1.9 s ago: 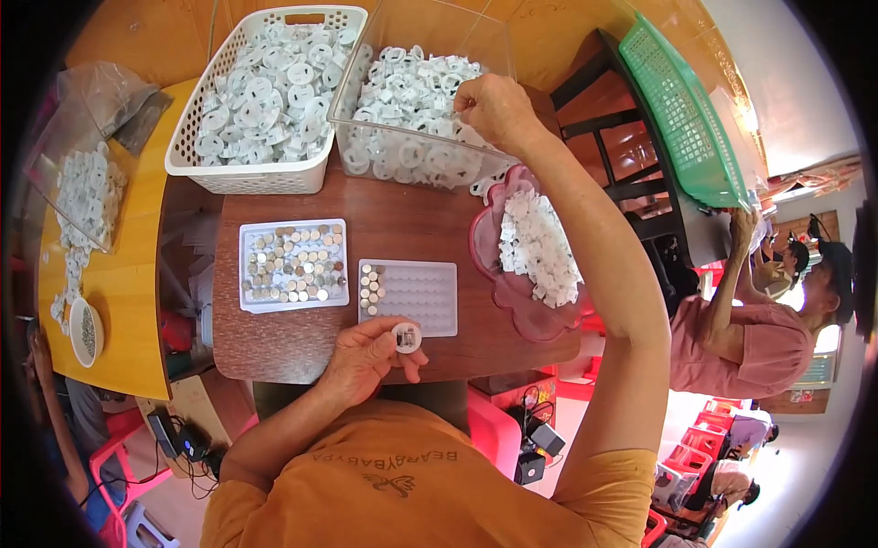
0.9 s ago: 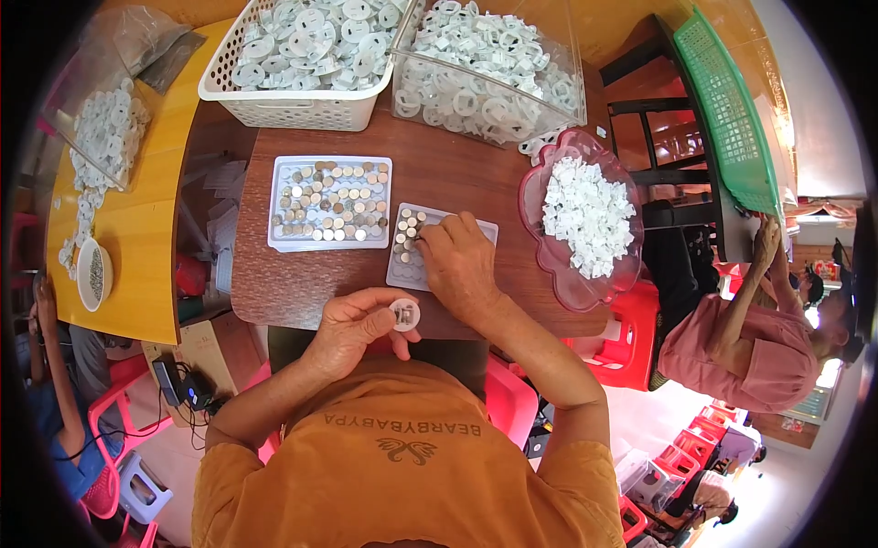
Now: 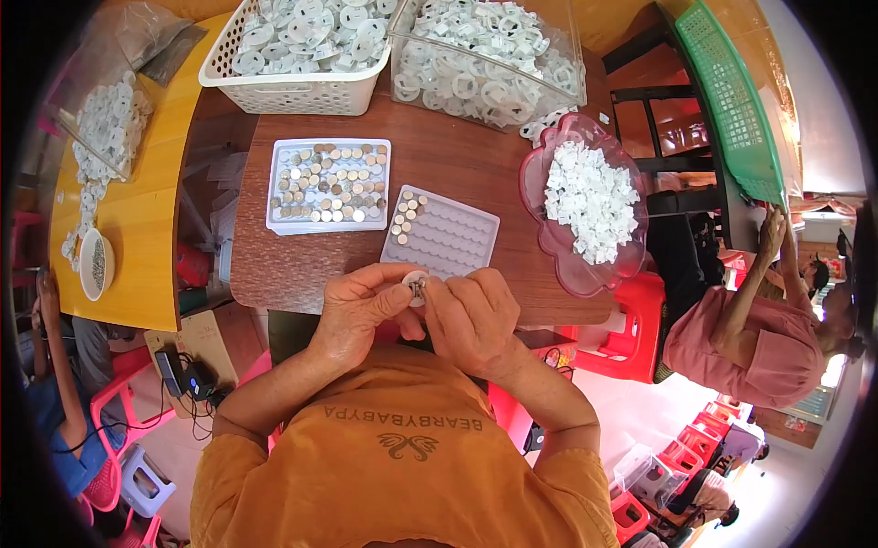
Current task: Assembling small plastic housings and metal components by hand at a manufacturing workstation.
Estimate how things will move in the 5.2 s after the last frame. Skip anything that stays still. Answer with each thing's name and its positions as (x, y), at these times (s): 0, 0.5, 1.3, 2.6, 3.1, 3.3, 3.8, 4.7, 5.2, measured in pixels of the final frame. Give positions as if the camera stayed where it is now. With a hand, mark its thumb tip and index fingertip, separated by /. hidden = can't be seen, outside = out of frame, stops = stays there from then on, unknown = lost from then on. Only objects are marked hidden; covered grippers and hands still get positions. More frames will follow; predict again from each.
round white plastic housing: (416, 288) (416, 291) (417, 297) (432, 306) (405, 263) (385, 285) (379, 316) (376, 316) (373, 305)
silver button cell battery: (421, 285) (418, 289) hidden hidden (399, 183) (399, 183) (399, 183) (399, 183) hidden
left hand: (405, 287)/(420, 272) (405, 290)/(418, 279) (410, 298)/(424, 285) (428, 305)/(442, 292) (389, 260)/(410, 246) (367, 283)/(392, 263) (364, 317)/(386, 292) (358, 314)/(381, 297) (355, 301)/(381, 290)
right hand: (438, 294)/(438, 281) (434, 305)/(429, 288) (438, 322)/(433, 297) (443, 277)/(442, 273) (486, 267)/(495, 263) (488, 285)/(497, 280) (508, 315)/(517, 310) (415, 168)/(416, 163) (407, 169)/(407, 169)

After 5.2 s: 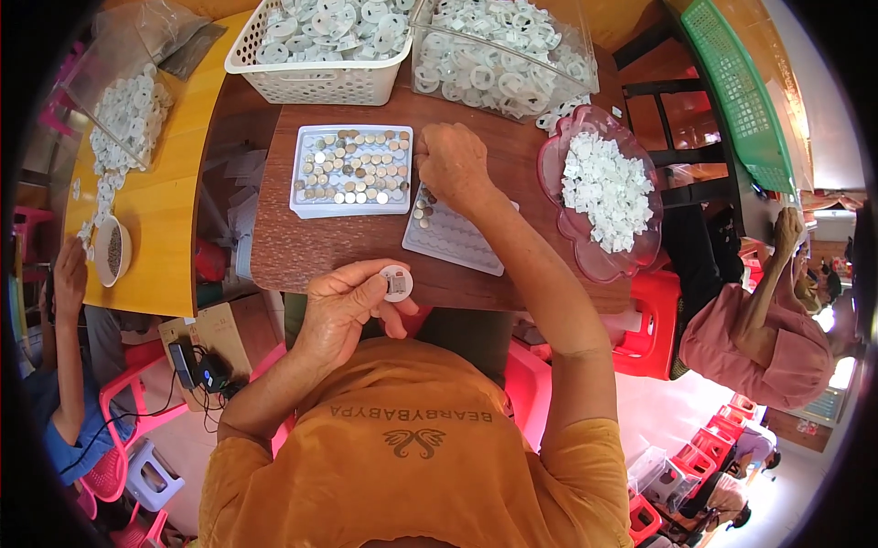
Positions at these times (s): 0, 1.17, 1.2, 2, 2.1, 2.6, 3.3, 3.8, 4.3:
round white plastic housing: (395, 284) (440, 287) (440, 287) (437, 297) (437, 298) (434, 284) (399, 281) (353, 279) (356, 320)
left hand: (378, 278)/(403, 270) (432, 283)/(444, 273) (433, 284)/(444, 273) (431, 299)/(442, 282) (431, 303)/(441, 283) (427, 280)/(441, 268) (399, 278)/(406, 268) (355, 276)/(364, 265) (353, 316)/(364, 303)
right hand: (428, 156)/(428, 156) (459, 288)/(455, 277) (459, 289)/(454, 277) (452, 298)/(454, 290) (449, 299)/(456, 291) (446, 281)/(454, 276) (467, 250)/(470, 243) (483, 271)/(487, 264) (495, 289)/(496, 283)

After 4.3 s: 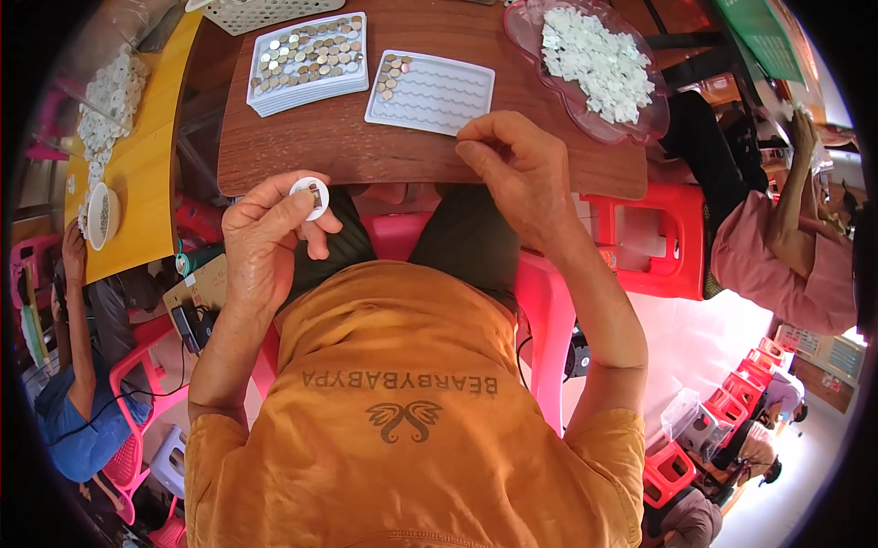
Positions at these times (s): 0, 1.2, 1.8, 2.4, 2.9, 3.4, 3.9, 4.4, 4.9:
round white plastic housing: (310, 199) (349, 197) (373, 147) (397, 160) (401, 169) (407, 168) (408, 164) (407, 153) (407, 149)
silver button cell battery: hidden hidden (413, 84) (398, 153) (400, 162) (410, 167) (411, 163) (411, 152) (412, 149)
left hand: (305, 191)/(321, 180) (350, 188)/(362, 189) (366, 151)/(380, 139) (397, 172)/(407, 148) (400, 184)/(414, 160) (410, 182)/(422, 158) (413, 180)/(424, 150) (403, 155)/(421, 137) (399, 151)/(417, 136)
right hand: (471, 148)/(472, 141) (422, 75)/(411, 64) (425, 91)/(426, 79) (421, 161)/(409, 140) (420, 173)/(409, 152) (429, 175)/(418, 157) (423, 168)/(424, 154) (423, 146)/(425, 137) (427, 144)/(429, 134)

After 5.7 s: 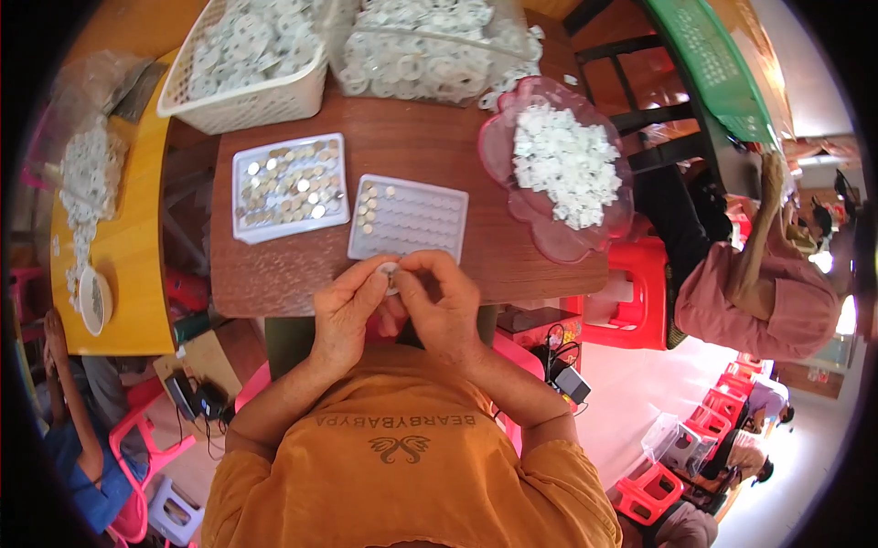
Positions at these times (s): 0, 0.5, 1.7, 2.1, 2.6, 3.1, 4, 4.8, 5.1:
round white plastic housing: (390, 278) (386, 279) (397, 278) (401, 274) (389, 252) (392, 256) (379, 258) (400, 281) (402, 286)
silver button cell battery: hidden hidden hidden (404, 274) (392, 252) (396, 256) (383, 258) hidden hidden
small white plastic cover: hidden hidden hidden (508, 225) (416, 274) (414, 284) (407, 290) (416, 284) (408, 288)
left hand: (378, 274)/(394, 259) (380, 273)/(394, 265) (394, 277)/(404, 261) (412, 301)/(408, 257) (409, 281)/(394, 232) (408, 282)/(400, 238) (398, 286)/(386, 241) (408, 304)/(405, 262) (411, 308)/(411, 269)
right hand: (400, 274)/(405, 266) (403, 277)/(412, 267) (529, 159)/(532, 155) (523, 226)/(523, 221) (431, 276)/(425, 271) (428, 284)/(414, 267) (416, 293)/(413, 286) (432, 285)/(429, 273) (422, 288)/(412, 276)

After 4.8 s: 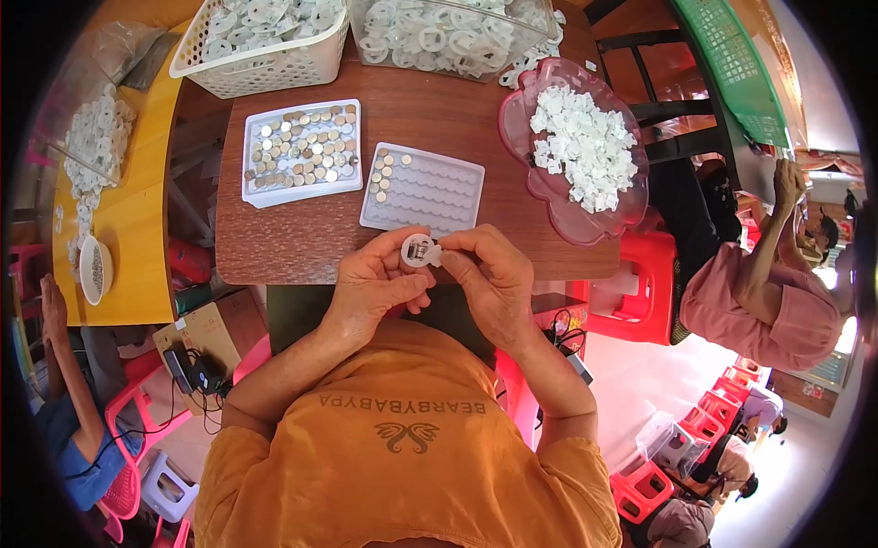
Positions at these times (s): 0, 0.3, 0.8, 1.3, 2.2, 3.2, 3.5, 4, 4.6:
round white plastic housing: (417, 251) (419, 256) (419, 261) (417, 258) (398, 225) hidden hidden hidden hidden
round white plastic housing: hidden hidden hidden hidden hidden hidden outside (430, 96) (393, 244)
left hand: (424, 275)/(423, 232) (427, 280)/(429, 239) (427, 283)/(432, 246) (413, 258)/(424, 247) (396, 227)/(405, 205) (343, 195)/(352, 160) (362, 202)/(379, 179) (385, 215)/(394, 206) (378, 247)/(399, 222)
right hand: (450, 257)/(448, 243) (440, 259)/(431, 245) (437, 272)/(425, 252) (425, 267)/(431, 248) (415, 229)/(417, 213) (432, 5)/(424, 5) outside (409, 245)/(399, 205) (413, 254)/(410, 237)

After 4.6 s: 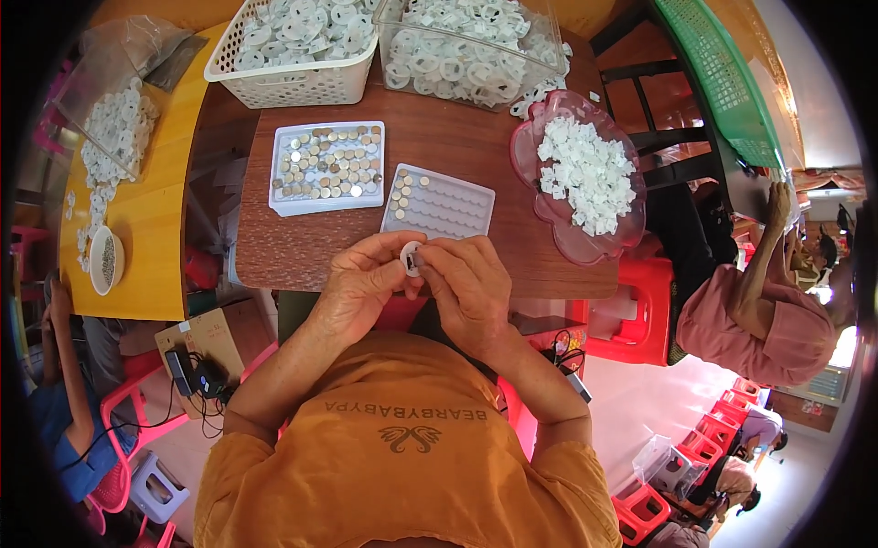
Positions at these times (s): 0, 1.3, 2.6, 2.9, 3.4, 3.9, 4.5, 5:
round white plastic housing: (412, 258) (406, 256) (415, 265) (415, 266) (410, 271) (413, 277) (412, 282) (413, 286)
silver button cell battery: (424, 181) hidden hidden hidden (412, 268) (414, 273) (413, 280) (413, 285)
left hand: (398, 259)/(417, 238) (387, 245)/(413, 243) (404, 260)/(419, 252) (406, 262)/(418, 250) (402, 270)/(413, 254) (405, 281)/(415, 258) (404, 289)/(413, 265) (403, 291)/(415, 270)
right hand: (429, 267)/(429, 251) (433, 191)/(428, 183) (433, 263)/(428, 252) (429, 264)/(425, 254) (427, 274)/(423, 264) (429, 280)/(427, 270) (427, 288)/(422, 276) (427, 294)/(425, 284)

